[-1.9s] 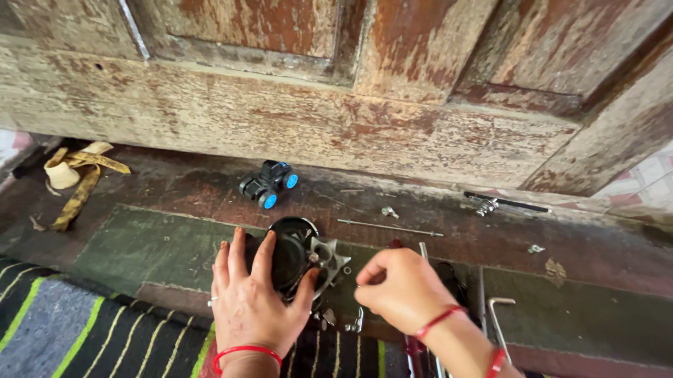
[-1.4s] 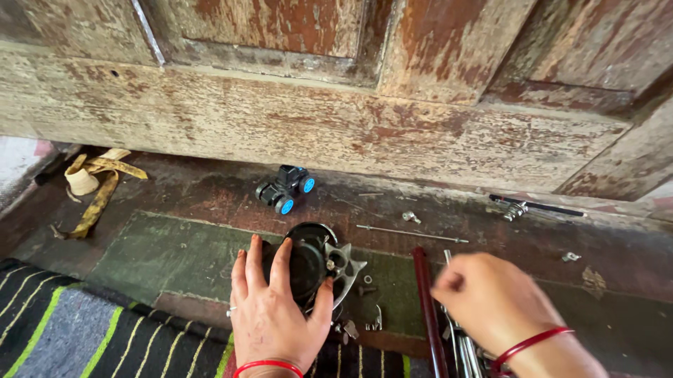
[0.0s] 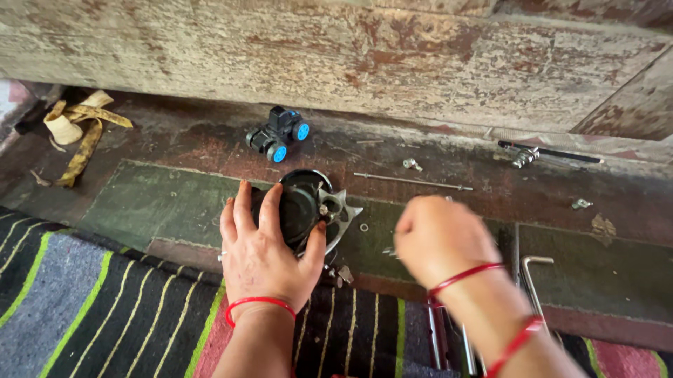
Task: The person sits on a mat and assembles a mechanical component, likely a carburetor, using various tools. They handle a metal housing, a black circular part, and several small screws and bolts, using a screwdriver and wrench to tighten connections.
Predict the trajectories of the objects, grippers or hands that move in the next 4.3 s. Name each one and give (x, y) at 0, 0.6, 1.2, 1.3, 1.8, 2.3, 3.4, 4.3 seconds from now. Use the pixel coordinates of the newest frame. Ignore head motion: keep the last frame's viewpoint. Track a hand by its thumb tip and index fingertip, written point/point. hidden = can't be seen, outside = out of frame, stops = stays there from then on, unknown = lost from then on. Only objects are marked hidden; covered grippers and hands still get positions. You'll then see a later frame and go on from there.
right hand: (408, 239)/(405, 240) (339, 269)/(346, 263) (422, 244)/(426, 237) (449, 244)/(442, 247) (331, 271)/(343, 269) (449, 261)/(471, 253) (413, 248)/(424, 249) (401, 250)/(412, 257)

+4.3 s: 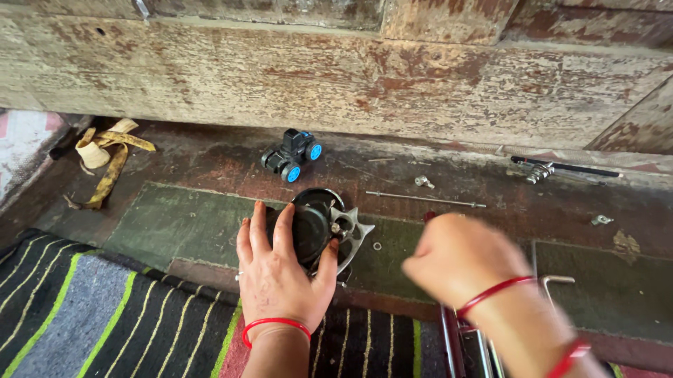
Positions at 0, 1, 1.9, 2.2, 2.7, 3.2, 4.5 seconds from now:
spiked silver plate with holes: (350, 235) (350, 235) (350, 235) (350, 235) (350, 235) (350, 235) (471, 282)
right hand: (417, 269)/(428, 276) (464, 259)/(470, 246) (351, 289)/(350, 284) (357, 296)/(349, 283) (361, 291)/(366, 286) (382, 247)/(392, 253) (502, 264)/(494, 243)

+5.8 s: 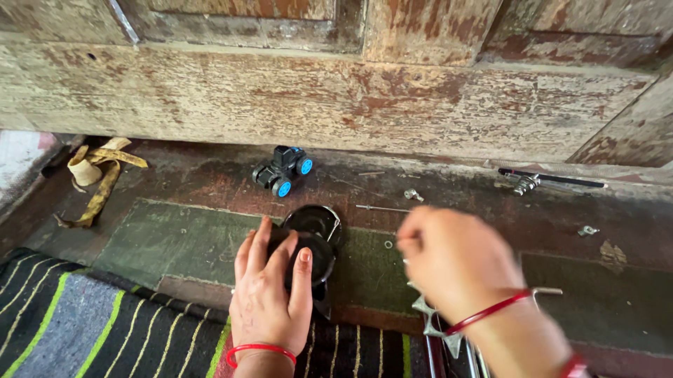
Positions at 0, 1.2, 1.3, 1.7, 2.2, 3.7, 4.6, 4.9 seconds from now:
glossy black round lid: (312, 258) (463, 267) (460, 273) (443, 284) stops
black metal lever bracket: hidden (346, 295) (346, 295) (346, 295) (338, 297) (442, 228) (463, 263) (470, 276)
black flanged metal cup: hidden (296, 260) (296, 260) (303, 266) (308, 271) stops
left hand: (305, 253)/(291, 235) (292, 260)/(270, 226) (292, 260)/(269, 227) (291, 259)/(279, 237) (293, 253)/(284, 239) stops
right hand: (413, 247)/(408, 251) (477, 237)/(484, 233) (474, 247)/(484, 242) (452, 237)/(458, 239) (347, 282)/(336, 263) (464, 245)/(467, 237) (392, 243)/(397, 245) (361, 290)/(340, 261)

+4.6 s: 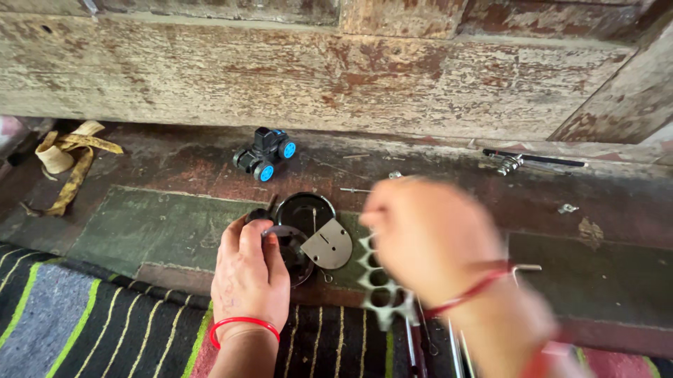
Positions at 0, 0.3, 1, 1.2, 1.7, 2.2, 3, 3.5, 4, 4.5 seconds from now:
semicircular silver needle plate: (328, 245) (317, 242) (322, 242) (348, 221) (454, 254) (432, 227) (398, 187) stops
black metal lever bracket: (445, 238) (452, 250) (452, 250) hidden hidden hidden hidden hidden hidden hidden
black flanged metal cup: (291, 254) (294, 254) (292, 252) (292, 252) (294, 254) (294, 254) (291, 253) (298, 257) (301, 253) (443, 249)
thin wire pin with loop: (316, 225) (316, 225) (316, 225) (316, 225) (316, 225) (316, 225) (332, 215) (403, 218) hidden hidden
left hand: (272, 236)/(265, 224) (272, 236)/(266, 223) (273, 234)/(264, 222) (272, 234)/(265, 224) (273, 235)/(265, 223) (272, 236)/(264, 224) (269, 235)/(257, 224) (271, 230)/(267, 227) (274, 231)/(271, 224) (266, 243)/(242, 210)
right hand: (375, 219)/(380, 222) (345, 268)/(324, 240) (323, 255)/(333, 222) (345, 239)/(371, 208) (454, 264)/(478, 242) (379, 225)/(387, 224) (344, 269)/(361, 278) (407, 242)/(423, 248) (306, 257)/(327, 259) (453, 232)/(471, 235)

